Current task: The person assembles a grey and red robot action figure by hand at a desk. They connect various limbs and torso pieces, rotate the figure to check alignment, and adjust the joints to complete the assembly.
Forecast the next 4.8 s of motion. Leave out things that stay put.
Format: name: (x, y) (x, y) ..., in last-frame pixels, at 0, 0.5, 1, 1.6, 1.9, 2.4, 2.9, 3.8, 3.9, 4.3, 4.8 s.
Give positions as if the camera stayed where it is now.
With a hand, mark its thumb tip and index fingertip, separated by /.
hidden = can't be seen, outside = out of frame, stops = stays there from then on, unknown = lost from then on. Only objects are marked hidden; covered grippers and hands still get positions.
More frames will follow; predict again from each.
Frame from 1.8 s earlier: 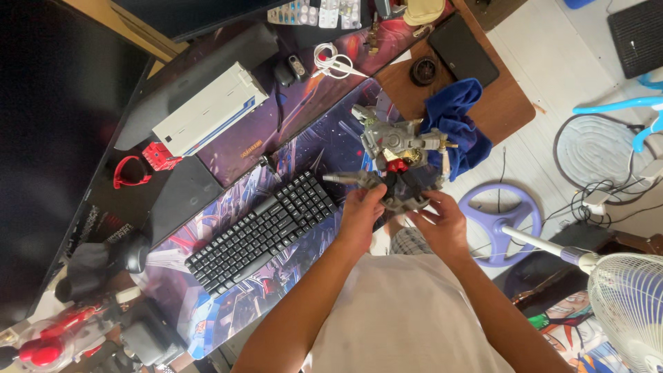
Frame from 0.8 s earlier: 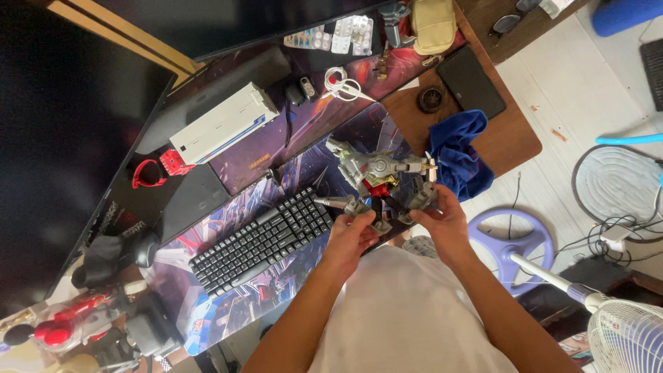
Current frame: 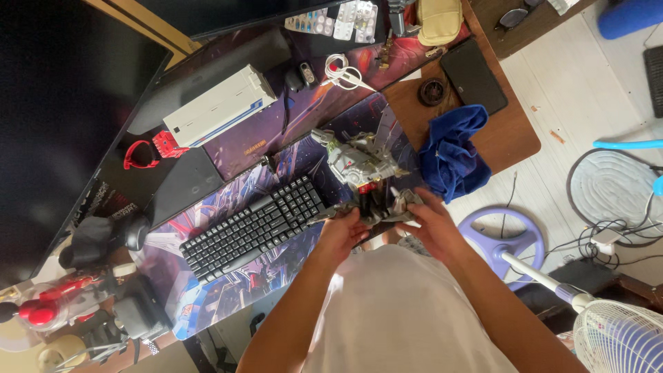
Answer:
grey and red robot action figure: (366, 178) (363, 179) (362, 177) (366, 177) (367, 176) (370, 172) (359, 172) (356, 180) (353, 181) (354, 190) (369, 200)
left hand: (356, 209)/(359, 210) (350, 217)/(354, 217) (358, 209)/(356, 204) (364, 201)/(359, 195) (355, 202)/(356, 198) (396, 207)/(387, 205) (433, 178)/(429, 165) (368, 206)/(372, 210) (366, 210)/(369, 216) (364, 216)/(368, 225) (375, 225)/(374, 233)
right hand: (415, 207)/(414, 192) (383, 226)/(383, 199) (384, 220)/(383, 204) (396, 208)/(389, 203) (402, 207)/(393, 200) (426, 194)/(399, 198) (440, 197)/(427, 183) (403, 206)/(398, 194) (398, 211)/(393, 199) (392, 230)/(390, 209) (394, 236)/(420, 198)

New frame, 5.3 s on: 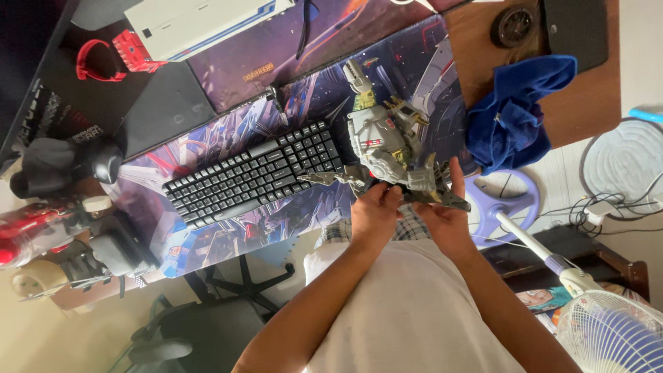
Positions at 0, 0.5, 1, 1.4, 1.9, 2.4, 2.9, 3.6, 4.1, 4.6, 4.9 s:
grey and red robot action figure: (383, 161) (381, 151) (382, 150) (381, 139) (393, 140) (393, 147) (418, 133) (376, 146) (375, 150) (413, 167) (439, 150)
left hand: (399, 187)/(399, 195) (393, 189)/(394, 193) (391, 188)/(391, 197) (385, 179)/(373, 169) (383, 185)/(377, 176) (389, 187)/(380, 176) (390, 222)/(390, 211) (370, 193)/(376, 190) (377, 210)/(376, 198) (382, 229)/(368, 176) (408, 228)/(377, 176)
right hand: (419, 207)/(456, 161) (420, 207)/(431, 179) (432, 194)/(437, 181) (406, 203)/(409, 179) (401, 184)/(400, 188) (418, 186)/(412, 165) (462, 170)/(444, 171) (448, 143)/(436, 132) (403, 149)/(386, 123) (461, 195)/(419, 125) (471, 182)/(444, 119)

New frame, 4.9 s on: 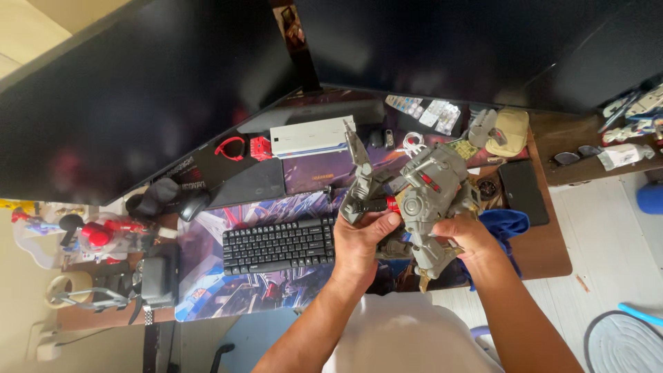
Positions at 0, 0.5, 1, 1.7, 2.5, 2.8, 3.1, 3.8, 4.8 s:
grey and red robot action figure: (416, 199) (428, 202) (451, 211) (474, 233) (473, 223) (471, 217) (468, 215) (467, 208) (444, 218)
left hand: (398, 217)/(384, 196) (408, 229)/(373, 180) (411, 243)/(360, 192) (404, 228)/(441, 233) (412, 243)/(431, 234) (418, 222)/(424, 230) (406, 213)/(413, 202) (394, 222)/(389, 213) (404, 219)/(397, 189)
right hand: (437, 229)/(422, 201) (445, 231)/(428, 197) (449, 235)/(439, 190) (468, 216)/(466, 167) (493, 234)/(500, 205) (497, 221)/(480, 205) (509, 214)/(487, 203) (501, 210)/(470, 202) (473, 221)/(442, 213)

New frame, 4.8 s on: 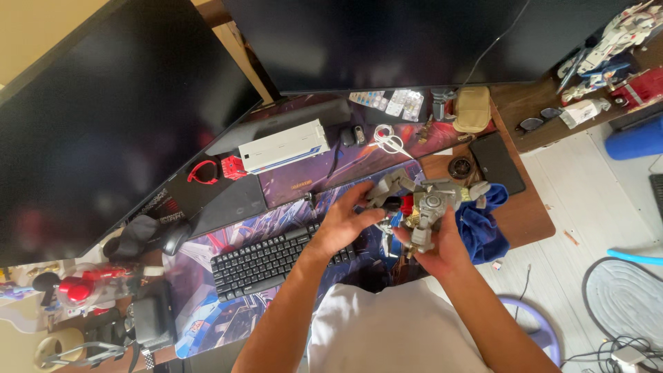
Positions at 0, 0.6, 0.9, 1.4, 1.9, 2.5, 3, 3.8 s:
grey and red robot action figure: (420, 205) (388, 221) (387, 221) (392, 223) (392, 227) (397, 229) (371, 238) (395, 244)
left hand: (380, 213)/(370, 184) (370, 202)/(362, 204) (369, 199)/(364, 194) (365, 209)/(363, 197) (357, 195)/(338, 183) (376, 251)/(371, 236) (357, 234)/(356, 238) (355, 263)/(363, 266)
right hand: (448, 202)/(417, 200) (413, 252)/(407, 258) (389, 193)/(383, 175) (380, 203)/(366, 198) (375, 214)/(363, 183) (373, 222)/(380, 201) (378, 237)/(392, 233) (371, 289)/(374, 271)

